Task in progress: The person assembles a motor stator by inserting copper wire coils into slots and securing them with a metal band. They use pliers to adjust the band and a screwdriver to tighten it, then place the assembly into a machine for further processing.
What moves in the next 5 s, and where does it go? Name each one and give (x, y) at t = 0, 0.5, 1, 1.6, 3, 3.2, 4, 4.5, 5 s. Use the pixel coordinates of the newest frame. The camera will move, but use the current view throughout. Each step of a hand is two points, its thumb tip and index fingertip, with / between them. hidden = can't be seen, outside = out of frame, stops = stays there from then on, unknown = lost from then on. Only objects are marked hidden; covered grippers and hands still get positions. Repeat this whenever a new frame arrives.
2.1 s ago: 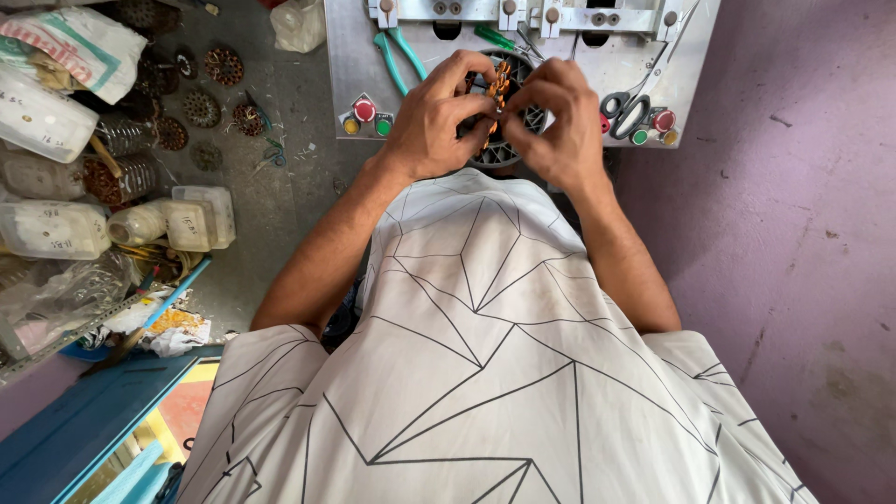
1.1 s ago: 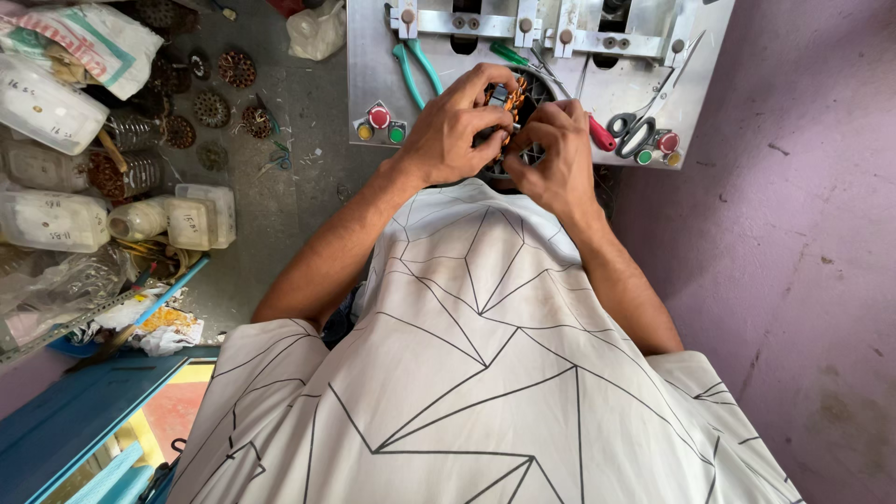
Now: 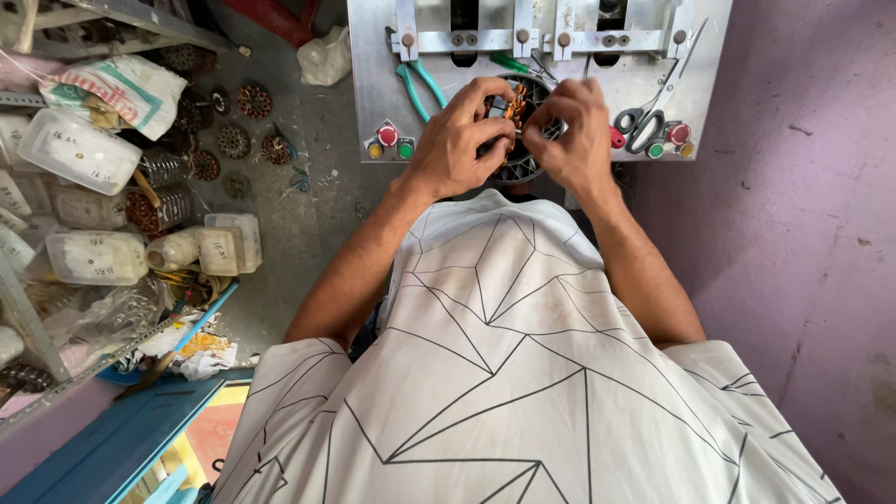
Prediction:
copper-wound stator with steel shaft: (507, 109) (513, 115) (518, 105) (521, 113) (548, 140) stops
metal Allen key: (587, 67) (587, 67) (587, 67) (587, 67) (587, 67) (587, 67) (587, 67) (587, 67) (673, 63)
left hand: (506, 141)/(507, 133) (509, 143)/(511, 133) (513, 140)/(514, 130) (519, 146)/(519, 141) (414, 126)/(391, 120) (423, 131)/(394, 121) (537, 57)/(533, 47) (517, 52)/(514, 45) (508, 64)/(505, 48)
right hand: (529, 139)/(531, 133) (551, 143)/(552, 141) (536, 155)/(539, 130) (550, 136)/(555, 135) (617, 135)/(626, 136) (648, 108)/(653, 110) (590, 71)/(598, 67) (589, 86)/(597, 81) (627, 105)/(634, 91)

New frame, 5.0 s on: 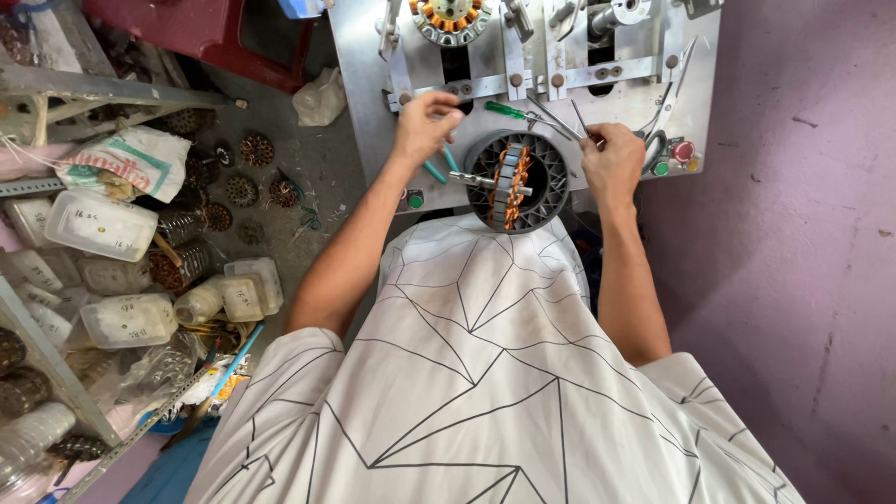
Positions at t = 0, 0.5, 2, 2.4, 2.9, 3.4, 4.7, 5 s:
copper-wound stator with white slots: (451, 15) outside (453, 1) (457, 2) (460, 1) (456, 2) outside outside
metal Allen key: (580, 120) (508, 64) hidden hidden hidden hidden (576, 1) (586, 110)
left hand: (461, 117)/(459, 103) (488, 42)/(491, 41) (469, 27)/(457, 4) (469, 25)/(457, 2) (469, 21)/outside (471, 17)/outside (420, 75)/(423, 64) outside
right hand: (580, 140)/(584, 127) (511, 79)/(504, 82) outside outside outside outside outside (619, 108)/(611, 109)

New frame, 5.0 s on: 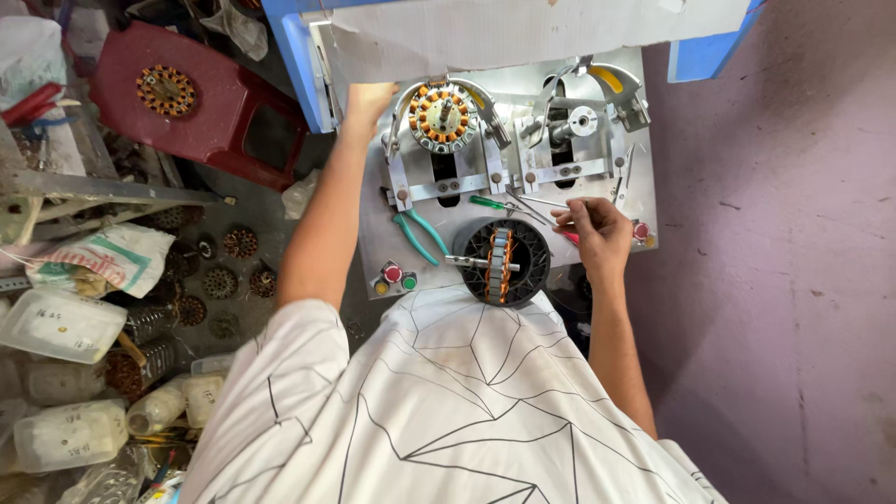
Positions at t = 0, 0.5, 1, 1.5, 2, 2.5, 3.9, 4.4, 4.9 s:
copper-wound stator with white slots: (442, 116) (442, 116) (442, 116) (425, 134) (428, 136) (433, 135) stops
metal Allen key: (546, 202) (571, 237) (579, 193) hidden hidden hidden hidden hidden hidden
left hand: (392, 74)/(394, 65) (435, 49)/(439, 44) (414, 172)/(412, 171) (438, 150)/(422, 131) (436, 148)/(426, 132) (441, 148)/(432, 131) stops
right hand: (575, 201)/(569, 202) (603, 236)/(596, 237) (593, 170)/(594, 166) (490, 92)/(485, 93) (469, 86)/(471, 74) (476, 85)/(477, 79) (478, 80)/(483, 77) (473, 78)/(489, 65) (479, 88)/(484, 72)

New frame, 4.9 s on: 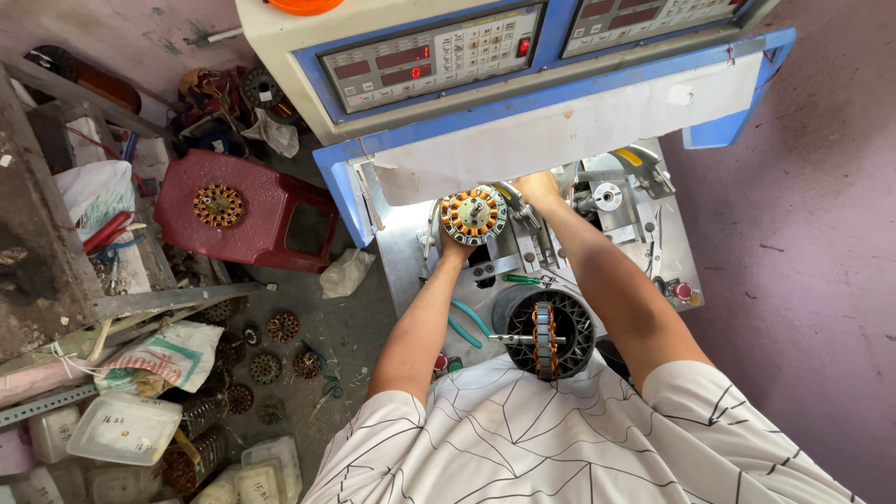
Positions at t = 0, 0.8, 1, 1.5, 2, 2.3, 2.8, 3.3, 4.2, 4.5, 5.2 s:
copper-wound stator with steel shaft: (545, 340) (545, 340) (545, 340) (545, 340) (545, 340) (545, 340) (545, 340) (545, 357) (578, 336) (592, 332) (581, 345)
copper-wound stator with white slots: (473, 213) (473, 212) (473, 210) (493, 229) stops
black-handled scissors: (654, 258) (654, 258) (654, 258) (654, 258) (654, 258) (654, 258) (654, 258) (654, 258) (672, 288) (666, 276) (711, 318)
metal Allen key: hidden hidden hidden (558, 192) (615, 283) (605, 284) (601, 294) (626, 290) stops
black ribbed round holder: (552, 335) (552, 335) (552, 335) (552, 335) (552, 335) (552, 335) (552, 335) (560, 350) (615, 347) stops
left hand: (477, 228)/(469, 212) (477, 229)/(470, 213) (478, 229)/(470, 212) (475, 312)/(466, 302) (466, 354)/(455, 341) (467, 358)/(457, 342) (472, 335)/(456, 329) (577, 408)/(553, 321) (539, 336)/(543, 330) (595, 328)/(586, 301) (601, 335)/(594, 323)
right hand: (509, 171)/(511, 156) (513, 173)/(514, 164) (507, 165)/(511, 157) (567, 196)/(568, 187) (631, 298)/(640, 295) (614, 301)/(623, 294) (604, 315)/(618, 300) (556, 334)/(564, 317) (650, 308)/(659, 305) (652, 289)/(671, 285) (687, 332)/(693, 326)

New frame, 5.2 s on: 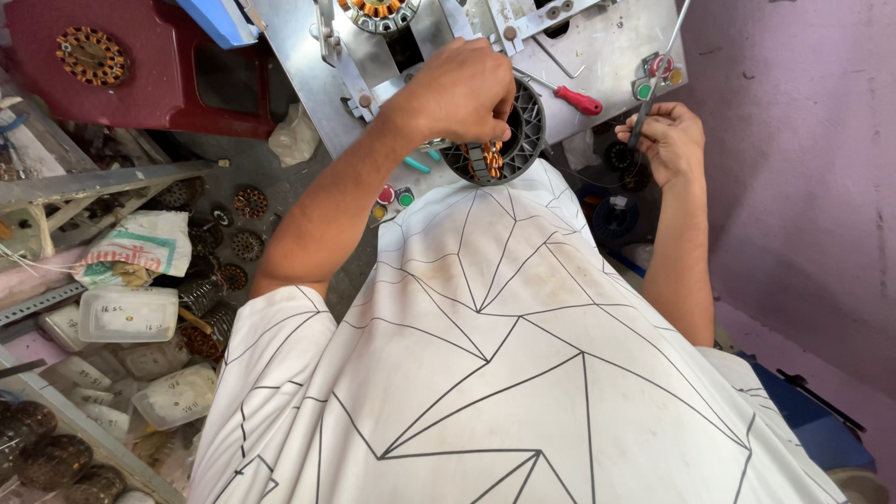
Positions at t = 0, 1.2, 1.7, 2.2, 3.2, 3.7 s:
black-handled scissors: (654, 87) (568, 84) (568, 84) (568, 84) (612, 116) (554, 223)
left hand: (502, 134)/(493, 119) (494, 98)/(493, 89) (431, 149)/(432, 145) (420, 162)/(418, 161) (509, 125)/(508, 121) (508, 117)/(499, 117)
right hand: (638, 117)/(647, 108) (511, 142)/(518, 123) (487, 147)/(491, 141) (551, 95)/(559, 91) (612, 123)/(611, 127) (605, 281)/(581, 265)

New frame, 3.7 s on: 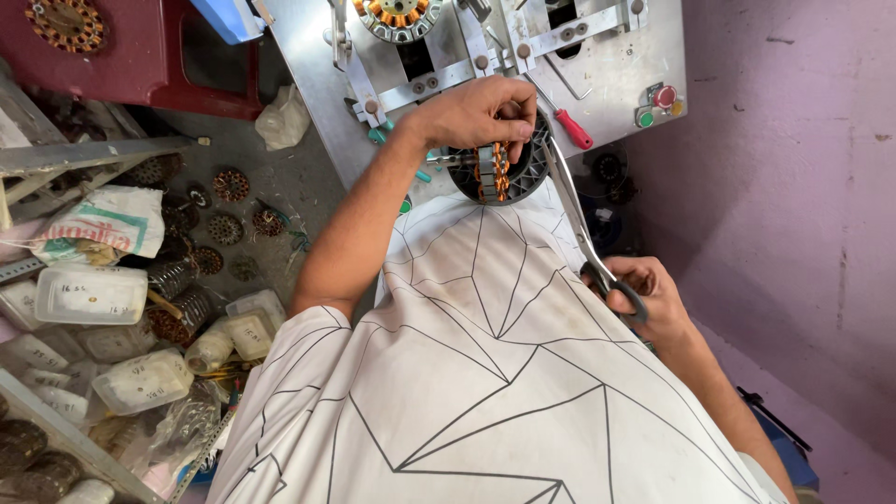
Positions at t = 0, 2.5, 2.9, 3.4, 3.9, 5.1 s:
copper-wound stator with steel shaft: (491, 168) (495, 150) (510, 152) (526, 159) (527, 163) (507, 160)
black-handled scissors: (585, 245) (703, 82) (645, 62) (606, 153) stops
left hand: (532, 129)/(522, 129) outside (488, 152)/(493, 110) (500, 200)/(507, 169) (506, 228)/(505, 218) (465, 208)/(467, 203)
right hand: (615, 297)/(588, 278) (672, 132)/(704, 121) (620, 110)/(636, 100) (514, 230)/(534, 173) (513, 249)/(528, 186) (503, 251)/(502, 187)

